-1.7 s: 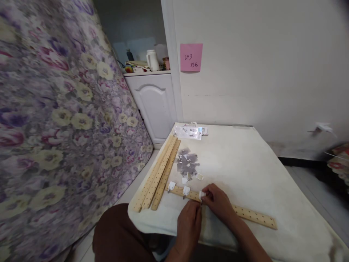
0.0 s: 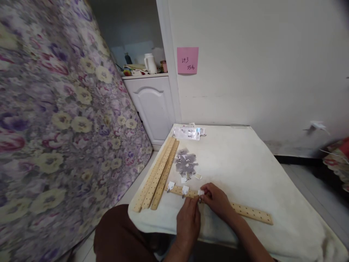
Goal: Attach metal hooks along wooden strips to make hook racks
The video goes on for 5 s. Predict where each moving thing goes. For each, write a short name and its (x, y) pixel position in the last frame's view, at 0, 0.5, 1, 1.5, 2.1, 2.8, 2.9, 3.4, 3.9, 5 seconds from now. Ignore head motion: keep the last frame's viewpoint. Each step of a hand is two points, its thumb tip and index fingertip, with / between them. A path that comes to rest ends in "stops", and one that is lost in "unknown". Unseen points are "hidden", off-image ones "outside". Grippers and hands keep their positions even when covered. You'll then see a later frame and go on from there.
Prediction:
metal hook with white plate: hidden hidden (189, 177) (203, 179) (220, 208) (218, 216) (218, 215) (220, 201) (218, 199) (218, 199)
left hand: (196, 207)/(200, 197) (194, 208)/(199, 205) (195, 210)/(200, 208) (194, 210)/(200, 208) (218, 217)/(214, 208) (219, 218)/(213, 219) (219, 217)/(213, 219) (219, 223)/(217, 216) (215, 224)/(220, 218) (216, 222)/(221, 215)
right hand: (204, 196)/(202, 190) (209, 186)/(206, 185) (191, 179)/(187, 178) (205, 182)/(207, 180) (223, 207)/(217, 203) (224, 225)/(219, 212) (223, 223)/(220, 211) (225, 201)/(222, 201) (223, 198)/(219, 198) (223, 196)/(221, 197)

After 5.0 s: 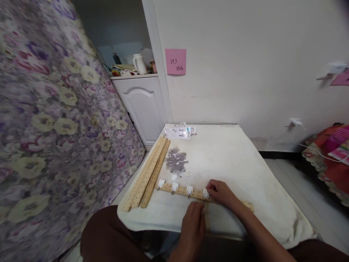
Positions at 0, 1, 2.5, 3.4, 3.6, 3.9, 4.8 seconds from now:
metal hook with white plate: (174, 177) (174, 177) (174, 177) (174, 177) (174, 177) (174, 177) (182, 171)
left hand: (202, 216)/(207, 208) (201, 211)/(206, 196) (200, 212)/(206, 197) (199, 212)/(203, 196) (199, 212)/(203, 196) (195, 206)/(201, 198) (185, 173)/(185, 177)
right hand: (210, 191)/(208, 192) (210, 190)/(208, 193) (207, 193)/(206, 191) (212, 189)/(208, 188) (212, 190)/(208, 189) (213, 187)/(210, 187) (217, 183)/(214, 182)

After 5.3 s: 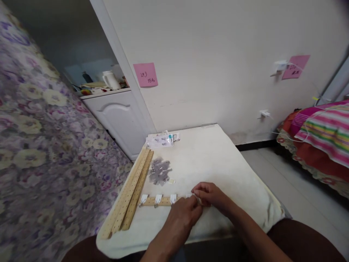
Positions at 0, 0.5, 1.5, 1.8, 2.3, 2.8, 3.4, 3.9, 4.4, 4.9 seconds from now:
metal hook with white plate: (196, 196) (204, 193) (205, 198) stops
left hand: (199, 206)/(201, 214) (199, 221)/(202, 222) (202, 226)/(205, 212) (202, 222)/(204, 204) (203, 220)/(205, 203) (203, 221)/(205, 202) (203, 221)/(206, 202) (203, 222)/(205, 203) (203, 222)/(205, 203) (171, 183)/(175, 182)
right hand: (194, 192)/(194, 195) (205, 189)/(203, 189) (210, 194)/(207, 195) (210, 194)/(208, 196) (210, 194)/(208, 195) (209, 195)/(208, 196) (209, 200)/(208, 197) (213, 188)/(211, 188) (221, 178)/(219, 178) (220, 178)/(218, 178)

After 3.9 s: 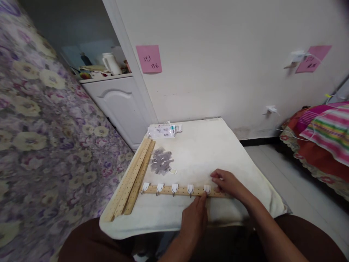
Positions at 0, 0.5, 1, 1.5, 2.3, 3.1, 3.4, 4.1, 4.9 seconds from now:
metal hook with white plate: (174, 172) (174, 172) (174, 168) (177, 166) (213, 176) (215, 183) (217, 184) (211, 184) (209, 183)
left hand: (203, 211)/(206, 193) (203, 211)/(206, 193) (172, 173)/(176, 172) (176, 169)/(177, 170) (210, 181)/(213, 181) (217, 184)/(216, 180) (215, 184)/(218, 188) (209, 185)/(208, 188) (206, 183)/(208, 182)
right hand: (215, 179)/(212, 179) (224, 170)/(222, 170) (223, 170)/(221, 170) (219, 170)/(218, 171) (217, 170)/(213, 172) (217, 184)/(216, 184) (219, 181)/(217, 181) (215, 186)/(210, 182) (211, 187)/(210, 186)

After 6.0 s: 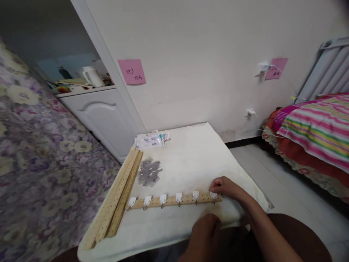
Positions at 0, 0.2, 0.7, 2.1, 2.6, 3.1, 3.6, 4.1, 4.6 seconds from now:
left hand: (217, 227)/(222, 229) (216, 224)/(219, 227) (210, 220)/(215, 210) (210, 217)/(214, 197) (209, 216)/(214, 197) (208, 226)/(214, 215) (176, 247)/(184, 245) (152, 238)/(157, 239) (152, 238)/(156, 240)
right hand: (213, 191)/(212, 193) (214, 192)/(213, 194) (213, 192)/(212, 194) (214, 194)/(211, 194) (214, 190)/(211, 190) (218, 183)/(215, 184) (215, 179)/(214, 181) (171, 214)/(172, 199) (168, 211)/(169, 201)

